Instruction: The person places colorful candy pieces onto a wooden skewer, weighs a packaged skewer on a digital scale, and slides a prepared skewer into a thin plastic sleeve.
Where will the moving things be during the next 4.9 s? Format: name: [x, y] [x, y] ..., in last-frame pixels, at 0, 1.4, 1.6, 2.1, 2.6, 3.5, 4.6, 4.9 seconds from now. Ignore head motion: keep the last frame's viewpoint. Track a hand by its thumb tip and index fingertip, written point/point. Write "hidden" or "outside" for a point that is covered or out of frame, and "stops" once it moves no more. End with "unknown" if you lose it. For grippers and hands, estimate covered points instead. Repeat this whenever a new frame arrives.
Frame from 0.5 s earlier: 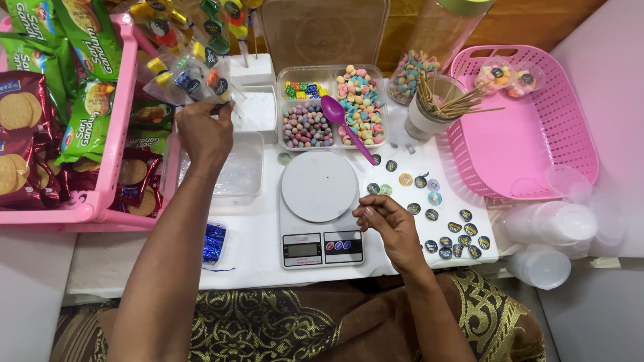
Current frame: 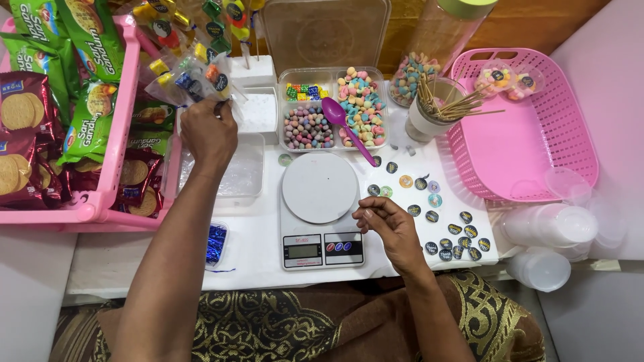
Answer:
wrapped candy skewer: [218, 81] [230, 91] [231, 90] [225, 83] [231, 85] stops
small clear plastic cup with hinged lid: [574, 223] [574, 223] [574, 223] [574, 223] [574, 223] [574, 223] [575, 227] [607, 231]
left hand: [226, 104]/[225, 107] [234, 115]/[235, 117] [236, 116]/[234, 114] [238, 90]/[221, 90] [242, 106]/[218, 86] [283, 239]/[286, 213] [271, 235]/[275, 218] [272, 233]/[275, 218]
right hand: [367, 211]/[360, 202] [360, 216]/[355, 204] [362, 216]/[356, 204] [363, 215]/[356, 204] [365, 216]/[358, 205] [449, 206]/[449, 190] [545, 226]/[610, 216] [580, 222]/outside

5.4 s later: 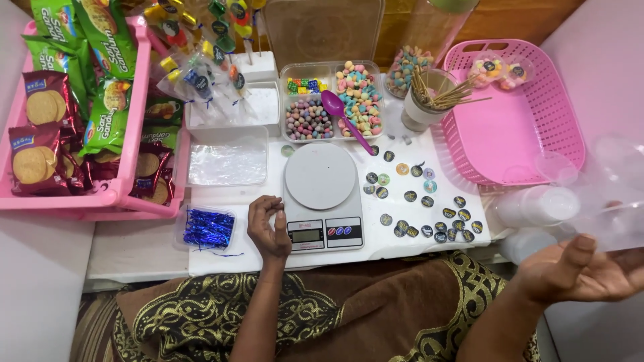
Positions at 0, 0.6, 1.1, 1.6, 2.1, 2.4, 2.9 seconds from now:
small clear plastic cup with hinged lid: [616, 219] [352, 202] [296, 215] [286, 211] stops
purple plastic spoon: [343, 119] [343, 119] [343, 119] [343, 119] [352, 117] [353, 112] [342, 99]
left hand: [281, 213]/[282, 202] [290, 211]/[286, 199] [317, 227]/[286, 194] [313, 220]/[275, 194] [318, 219]/[273, 195] [316, 223]/[279, 196] [305, 213]/[274, 194]
right hand: [593, 239]/outside [342, 223]/[370, 169] [312, 229]/[307, 198] [369, 143]/[388, 124] [368, 146]/[374, 133] [357, 131]/[359, 121] [346, 106]/[343, 95]

